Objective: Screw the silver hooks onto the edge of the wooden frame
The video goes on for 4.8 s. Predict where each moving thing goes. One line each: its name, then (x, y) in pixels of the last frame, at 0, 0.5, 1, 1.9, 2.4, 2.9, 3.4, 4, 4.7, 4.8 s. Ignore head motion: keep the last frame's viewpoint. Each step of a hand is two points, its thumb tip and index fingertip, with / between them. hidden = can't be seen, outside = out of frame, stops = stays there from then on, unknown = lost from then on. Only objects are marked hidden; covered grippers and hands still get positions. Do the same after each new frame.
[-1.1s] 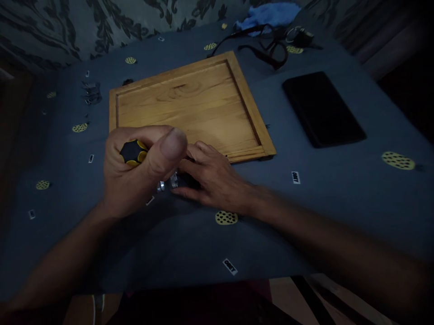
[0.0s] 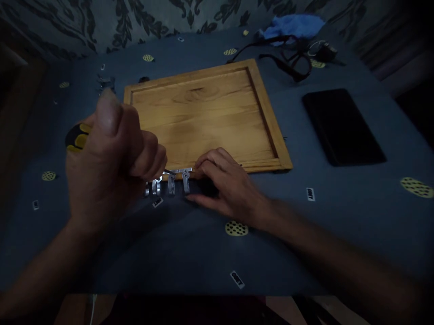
yellow and black screwdriver: hidden (103, 134) (118, 143) (134, 152) (127, 149) hidden hidden (165, 159) (158, 152) (155, 145)
right hand: (184, 196)/(195, 183) (189, 191)/(199, 190) (186, 191)/(192, 182) (184, 197)/(184, 173) (184, 197)/(184, 173) (185, 197)/(184, 173) (185, 197)/(186, 178) (185, 196)/(185, 173) stops

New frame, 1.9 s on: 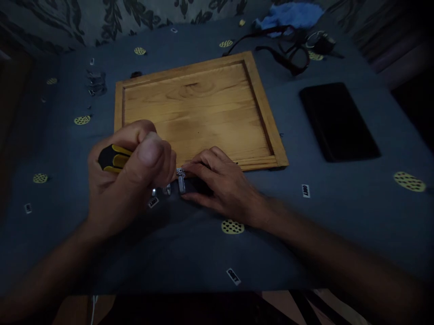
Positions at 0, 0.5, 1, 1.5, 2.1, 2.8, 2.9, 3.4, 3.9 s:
yellow and black screwdriver: (118, 159) (111, 155) hidden hidden (156, 162) (148, 154) (144, 148) (145, 136) (148, 138)
left hand: (175, 130)/(143, 179) (173, 116)/(135, 168) unknown

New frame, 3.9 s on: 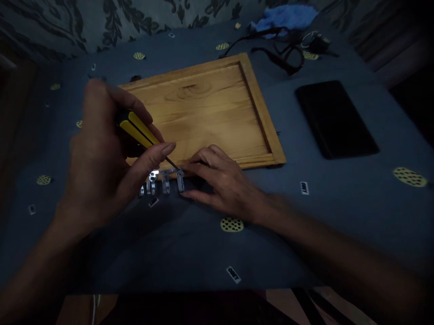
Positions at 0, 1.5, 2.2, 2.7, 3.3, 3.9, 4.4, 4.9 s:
yellow and black screwdriver: (145, 136) (155, 151) (157, 152) (145, 146) (149, 147) (156, 158) (155, 154) (137, 150)
left hand: (173, 148)/(151, 118) (174, 163)/(175, 144) (183, 160)/(177, 144) (169, 158)/(157, 133) (175, 161)/(160, 132) (183, 172)/(162, 147) (182, 158)/(175, 153) (176, 113)/(172, 176)

